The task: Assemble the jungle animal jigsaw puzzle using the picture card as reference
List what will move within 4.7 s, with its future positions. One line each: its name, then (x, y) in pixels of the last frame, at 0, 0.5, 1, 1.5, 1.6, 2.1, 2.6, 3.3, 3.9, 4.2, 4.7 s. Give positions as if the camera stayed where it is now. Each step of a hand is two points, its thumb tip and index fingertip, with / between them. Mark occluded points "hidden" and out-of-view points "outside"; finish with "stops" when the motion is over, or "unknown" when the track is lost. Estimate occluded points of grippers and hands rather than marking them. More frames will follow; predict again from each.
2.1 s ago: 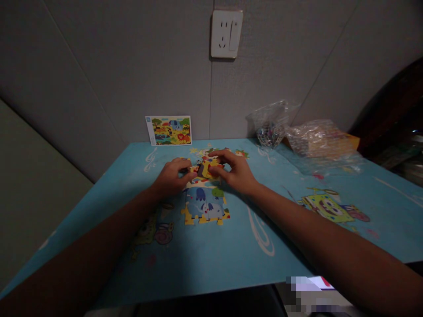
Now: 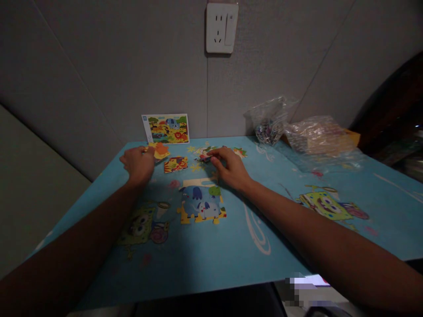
red and orange striped puzzle piece: (176, 165) (176, 165) (178, 164) (181, 163) (181, 163) (175, 161) (151, 163) stops
orange and yellow puzzle piece: (159, 151) (161, 145) (190, 165) (188, 165) (189, 164) (187, 164) (185, 164) (184, 161) (179, 162) stops
left hand: (154, 149)/(156, 153) (159, 146)/(160, 151) (189, 163)/(184, 168) (180, 167)/(189, 155) (180, 168)/(190, 156) (178, 165)/(183, 157) (194, 172)/(201, 166) (186, 165)/(193, 160) (186, 166)/(195, 160) (186, 167)/(195, 160) (191, 170)/(195, 152)
right hand: (212, 158)/(207, 157) (215, 157)/(211, 156) (203, 173)/(197, 167) (202, 175)/(199, 168) (203, 175)/(199, 168) (203, 176)/(200, 167) (207, 163)/(205, 156) (210, 164)/(208, 161) (209, 166)/(203, 158) (207, 163)/(201, 157) (207, 160)/(202, 157)

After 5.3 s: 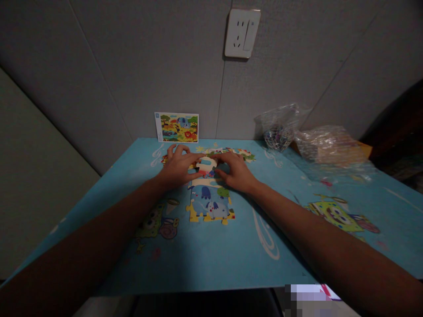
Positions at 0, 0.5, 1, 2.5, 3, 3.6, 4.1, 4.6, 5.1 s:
cream, blue and red puzzle piece: (206, 166) (205, 167) (202, 164) (186, 185) (185, 185) (186, 185) (184, 186) (183, 188) (182, 190)
left hand: (202, 173)/(204, 156) (202, 173)/(203, 157) (194, 161)/(199, 153) (183, 198)/(186, 186) (181, 199)/(186, 186) (182, 199)/(186, 187) (183, 187)/(180, 185) (189, 184)/(179, 183) (191, 183)/(181, 182)
right hand: (218, 170)/(210, 159) (217, 171)/(209, 158) (214, 175)/(209, 157) (209, 187)/(207, 178) stops

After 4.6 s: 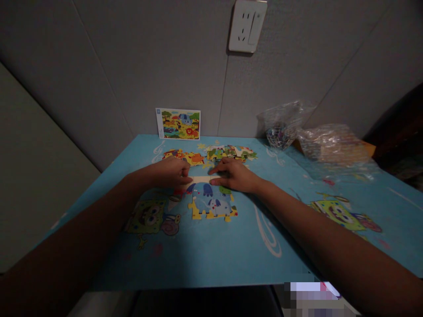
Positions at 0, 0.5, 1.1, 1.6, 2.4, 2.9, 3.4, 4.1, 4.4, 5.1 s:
lime green puzzle piece: hidden hidden (215, 154) (215, 154) (214, 159) (212, 151) (198, 146) (187, 153) hidden hidden
left hand: (191, 181)/(180, 179) (192, 180)/(183, 179) (192, 193)/(187, 180) (197, 192)/(188, 180) (196, 171)/(195, 168) (196, 174)/(208, 153) (195, 168)/(195, 146) (193, 170)/(189, 153) (195, 169)/(191, 151) (196, 170)/(199, 146)
right hand: (210, 184)/(208, 174) (211, 183)/(209, 174) (210, 184)/(210, 175) (222, 160)/(221, 148) (218, 166)/(220, 162) (218, 158)/(222, 151) (224, 155)/(230, 145) (230, 156)/(232, 152) (227, 157)/(232, 149) (229, 151)/(239, 145)

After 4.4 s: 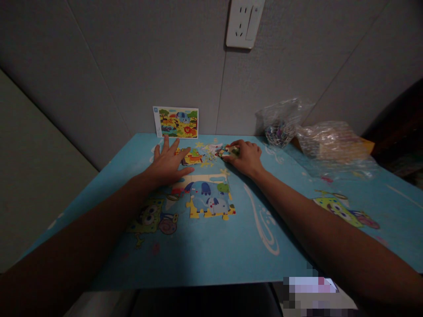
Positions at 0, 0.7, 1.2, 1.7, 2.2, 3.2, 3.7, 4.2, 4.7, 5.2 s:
cream puzzle piece with blue patch: (226, 151) (230, 148) (212, 157) (214, 151) (196, 150) (197, 149) hidden hidden hidden hidden
green tree and cream puzzle piece: hidden hidden hidden hidden hidden (223, 153) (220, 152) (207, 154) (187, 150) hidden
yellow and purple puzzle piece: hidden hidden hidden hidden hidden hidden hidden (225, 153) (213, 149) (210, 152)
left hand: (193, 168)/(189, 150) (194, 169)/(197, 144) (200, 169)/(203, 145) (197, 165)/(200, 139) (195, 161)/(196, 142) (197, 166)/(197, 143) (196, 167)/(191, 143) (198, 175)/(206, 150) (192, 162)/(186, 145) (199, 174)/(207, 150)
right hand: (225, 156)/(231, 147) (227, 149)/(238, 143) (207, 169)/(211, 147) (211, 160)/(217, 144) (219, 156)/(226, 138) (217, 161)/(220, 142) (223, 157)/(226, 147) (212, 165)/(215, 141) (219, 157)/(222, 137) (212, 162)/(215, 143)

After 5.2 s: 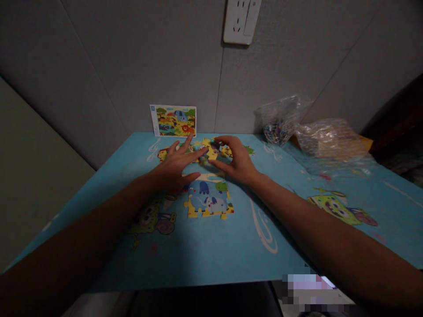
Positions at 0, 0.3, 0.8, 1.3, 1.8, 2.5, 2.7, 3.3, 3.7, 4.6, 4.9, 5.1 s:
yellow and purple puzzle piece: (208, 151) (188, 144) (187, 152) hidden hidden hidden hidden hidden hidden hidden hidden hidden
yellow puzzle piece with green patch: hidden (231, 152) (229, 148) (188, 144) (185, 148) (185, 148) (185, 148) (187, 149) (197, 154) (210, 159) (216, 152) (216, 153)
orange spotted puzzle piece: hidden hidden hidden (232, 153) (246, 134) (234, 152) (250, 129) (228, 150) (225, 153) hidden hidden hidden
left hand: (197, 173)/(205, 149) (189, 156)/(186, 139) (191, 164)/(192, 140) (188, 158)/(186, 140) (190, 160)/(182, 146) (189, 160)/(182, 146) (188, 159)/(181, 143) (192, 160)/(187, 144) (196, 162)/(197, 146) (198, 162)/(214, 147) (207, 155)/(212, 151) (206, 146)/(214, 153)
right hand: (210, 161)/(212, 142) (224, 155)/(231, 143) (221, 156)/(226, 139) (239, 154)/(243, 136) (245, 142)/(250, 134) (236, 157)/(239, 149) (247, 138)/(250, 136) (227, 155)/(228, 151) (218, 159)/(219, 150) (211, 157)/(212, 153) (217, 154)/(224, 143) (217, 154)/(224, 145)

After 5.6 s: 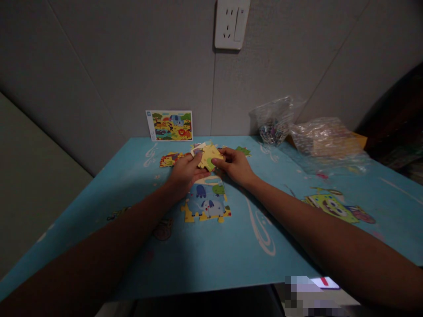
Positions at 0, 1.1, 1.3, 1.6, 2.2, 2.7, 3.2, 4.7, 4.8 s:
green tree and cream puzzle piece: hidden (197, 154) (200, 156) (203, 156) (206, 165) (211, 171) (202, 160) hidden hidden
yellow and purple puzzle piece: hidden (210, 155) (225, 149) (227, 153) hidden hidden hidden hidden hidden
green foliage puzzle piece: hidden hidden hidden hidden (210, 159) (218, 151) (212, 150) hidden (216, 152)
left hand: (204, 154)/(207, 155) (199, 153)/(205, 155) (200, 156)/(204, 157) (204, 160)/(206, 158) (207, 159)/(209, 160) (217, 169)/(211, 163) (206, 154)/(209, 150) (205, 167)/(204, 147) (207, 171)/(208, 148)
right hand: (211, 161)/(214, 158) (219, 153)/(222, 158) (231, 145)/(233, 152) (236, 149)/(240, 150) (215, 157)/(220, 163) (224, 146)/(228, 157) (214, 155)/(218, 157) unknown

